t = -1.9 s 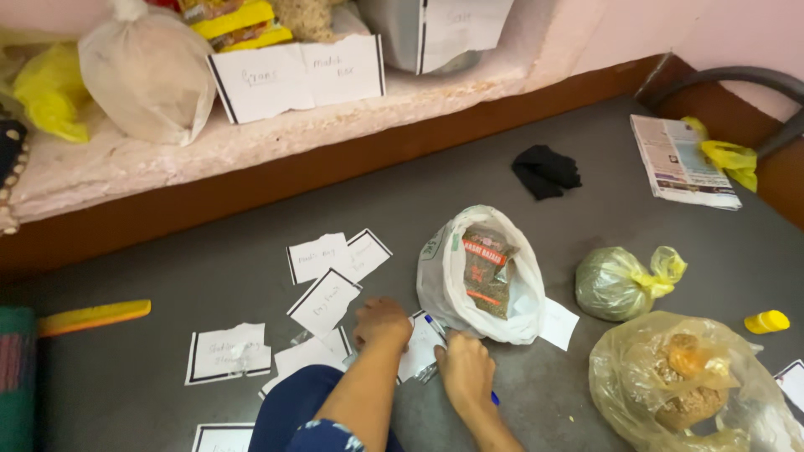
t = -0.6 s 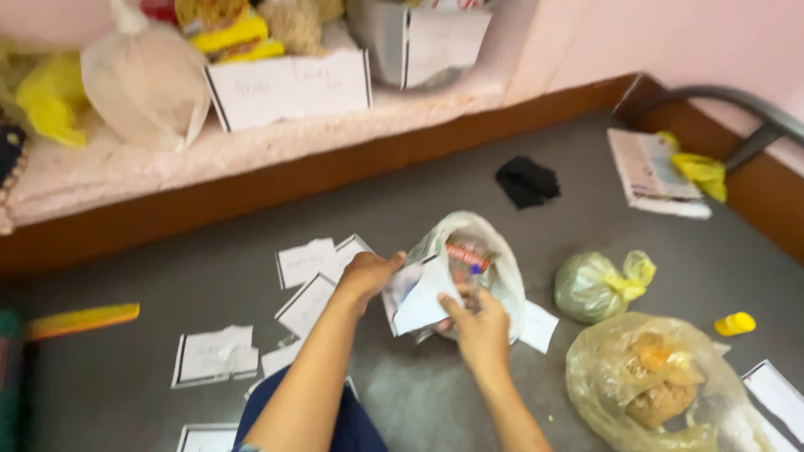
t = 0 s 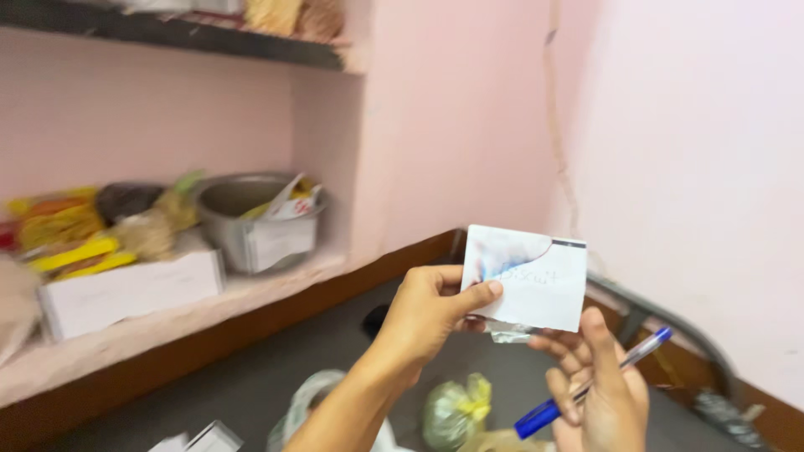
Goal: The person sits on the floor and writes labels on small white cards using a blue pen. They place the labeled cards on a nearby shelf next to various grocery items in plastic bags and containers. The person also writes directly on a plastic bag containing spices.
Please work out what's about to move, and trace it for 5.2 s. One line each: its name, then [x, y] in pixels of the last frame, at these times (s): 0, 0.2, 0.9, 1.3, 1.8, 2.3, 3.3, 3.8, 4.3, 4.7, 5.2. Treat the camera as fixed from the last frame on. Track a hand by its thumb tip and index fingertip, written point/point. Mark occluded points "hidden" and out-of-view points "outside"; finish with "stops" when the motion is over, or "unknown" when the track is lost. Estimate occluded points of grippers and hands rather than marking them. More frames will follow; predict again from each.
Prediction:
blue ballpoint pen: [593, 383] [643, 391] [730, 423] [708, 442] outside outside outside outside outside outside [451, 426]
white card labeled Biscuit: [524, 279] [610, 263] [712, 315] [673, 331] outside outside outside stops
white card labeled Sugar: outside outside outside outside outside outside outside outside outside outside [431, 383]
left hand: [498, 285]/[502, 294] [580, 270]/[580, 283] [643, 310]/[621, 294] [648, 327]/[649, 321] [682, 372]/[674, 368] [657, 429]/[656, 429] [532, 370]/[533, 366] outside outside outside [386, 403]/[403, 410]
right hand: [596, 316]/[562, 313] [641, 326]/[610, 326] [684, 360]/[688, 367] [688, 385]/[699, 365] [785, 438]/[783, 443] outside outside [414, 435]/[408, 436] outside outside [433, 397]/[437, 397]

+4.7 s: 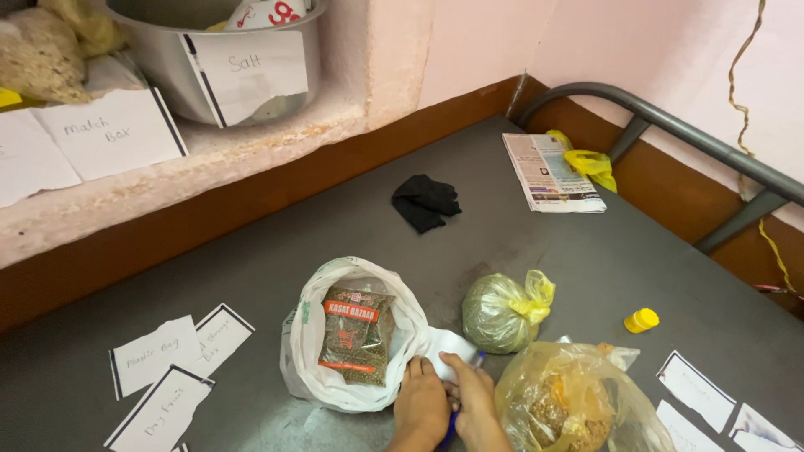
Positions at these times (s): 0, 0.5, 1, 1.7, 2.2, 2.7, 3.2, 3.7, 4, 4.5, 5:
blue ballpoint pen: [460, 404] [532, 350] outside hidden hidden outside outside outside outside [673, 343] [259, 333]
white card labeled Sugar: [450, 352] [499, 288] outside outside hidden outside outside outside outside hidden hidden
left hand: [447, 404]/[423, 362] [433, 308]/[455, 314] [778, 190]/[723, 184] unknown
right hand: [445, 357]/[452, 362] [507, 310]/[510, 308] outside unknown

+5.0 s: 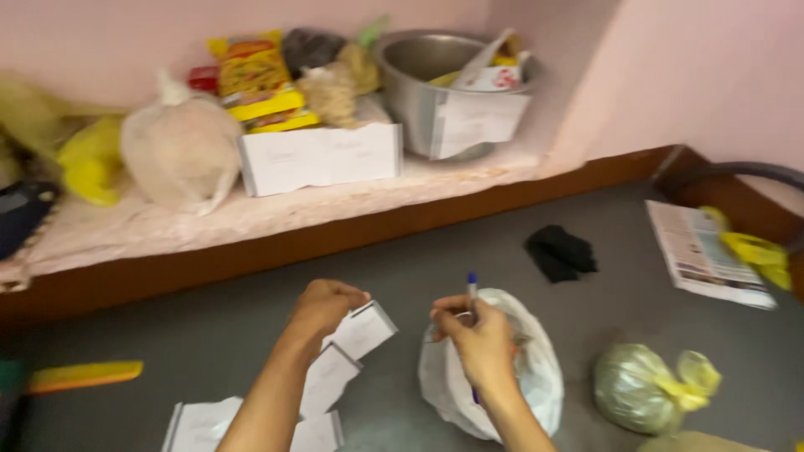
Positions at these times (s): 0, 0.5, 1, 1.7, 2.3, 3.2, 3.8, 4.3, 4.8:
blue ballpoint pen: [474, 336] [381, 352] [375, 371] [365, 385] [442, 336] outside hidden hidden outside
white card labeled Dry Fruit: [327, 378] [319, 365] [321, 365] [322, 362] [401, 264] outside hidden hidden hidden
left hand: [361, 300]/[356, 301] [300, 356]/[294, 362] [304, 363]/[297, 364] [307, 362]/[301, 359] [366, 290]/[361, 271] outside outside unknown
right hand: [439, 315]/[439, 310] [360, 356]/[363, 352] [346, 361]/[352, 357] [339, 364]/[344, 362] [429, 300]/[428, 301] outside unknown

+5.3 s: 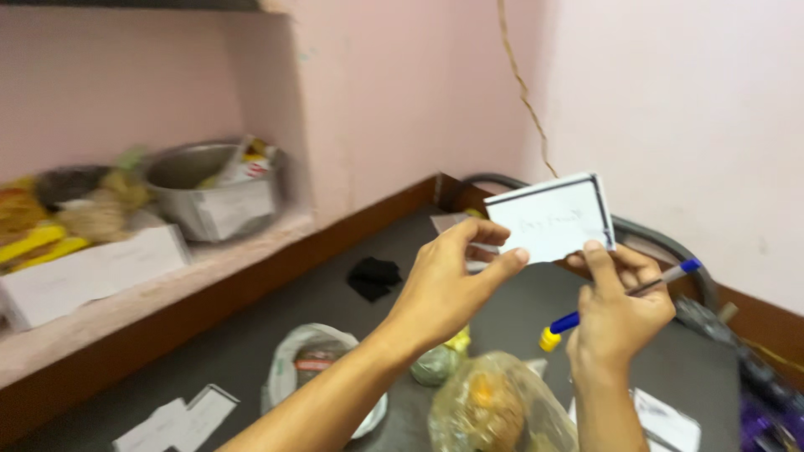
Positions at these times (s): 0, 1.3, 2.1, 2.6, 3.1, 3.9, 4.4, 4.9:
blue ballpoint pen: [624, 296] [645, 412] [407, 275] [219, 418] [216, 423] [202, 411] [284, 297] [440, 247]
white card labeled Dry Fruit: [550, 221] [618, 359] hidden hidden hidden hidden hidden hidden
white card labeled Plastic Bag: [151, 429] [151, 429] [151, 429] [151, 429] [128, 445] [143, 411] [217, 274] [362, 189]
left hand: [524, 255]/[501, 235] [578, 314]/[574, 310] [208, 320]/[209, 318] outside outside [132, 440]/[141, 447] [171, 304]/[182, 304] [292, 222]/[303, 217]
right hand: [592, 250]/[608, 250] [638, 389]/[636, 394] [379, 252]/[372, 260] [187, 412]/[186, 417] [194, 417]/[195, 421] [169, 403]/[174, 403] [253, 280]/[255, 285] [398, 213]/[403, 215]

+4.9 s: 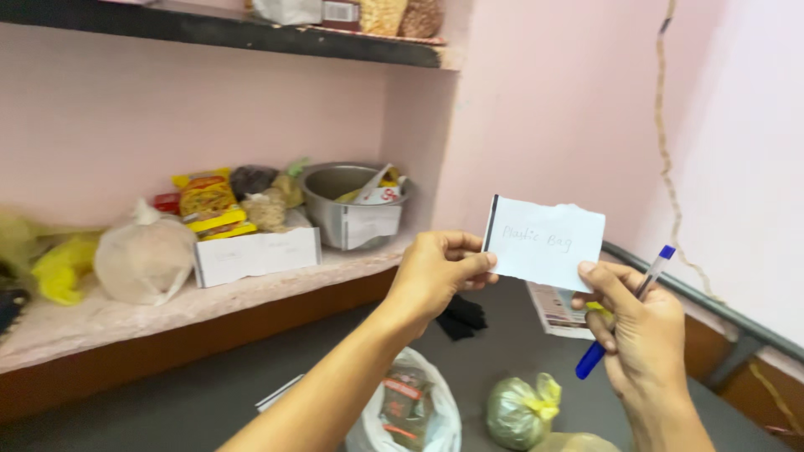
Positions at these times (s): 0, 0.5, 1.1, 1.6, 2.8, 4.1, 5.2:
blue ballpoint pen: [624, 313] [735, 324] [743, 319] [767, 352] outside [442, 351] [336, 408]
white card labeled Plastic Bag: [543, 242] [636, 240] [689, 240] [677, 273] outside hidden hidden
white card labeled Food Storage Box: [279, 394] [279, 394] [279, 394] [279, 394] [279, 394] [279, 394] [294, 422]
left hand: [491, 259]/[493, 255] [569, 256]/[561, 247] [630, 238]/[615, 260] [672, 267]/[655, 291] outside [359, 342]/[358, 343] [265, 421]/[261, 419]
right hand: [586, 271]/[585, 274] [688, 271]/[692, 276] [719, 281]/[731, 284] [711, 305]/[722, 305] outside [410, 337]/[406, 342] [320, 403]/[320, 405]

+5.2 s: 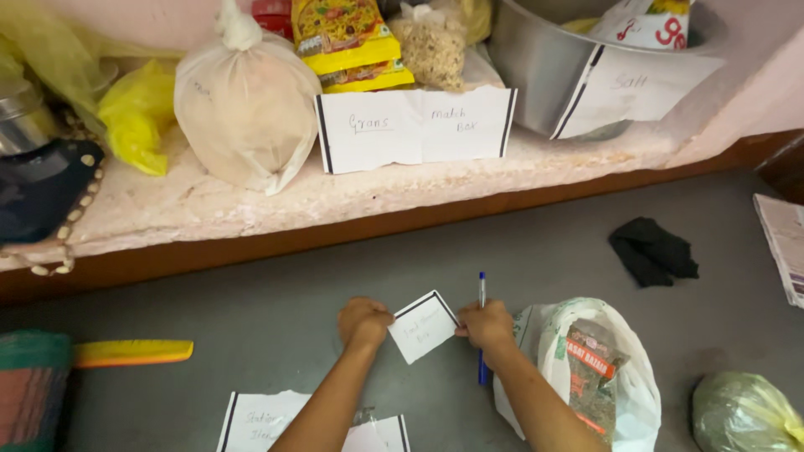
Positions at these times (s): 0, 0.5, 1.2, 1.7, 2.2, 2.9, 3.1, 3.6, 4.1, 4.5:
blue ballpoint pen: [482, 329] [488, 336] [709, 343] hidden hidden hidden hidden hidden outside outside
white card labeled Food Storage Box: [423, 326] [426, 333] [623, 297] hidden hidden hidden hidden hidden outside outside
left hand: [390, 318]/[385, 313] [399, 326]/[395, 318] [577, 269]/[582, 249] unknown
right hand: [461, 318]/[460, 317] [464, 321]/[464, 320] [658, 297]/[638, 284] unknown

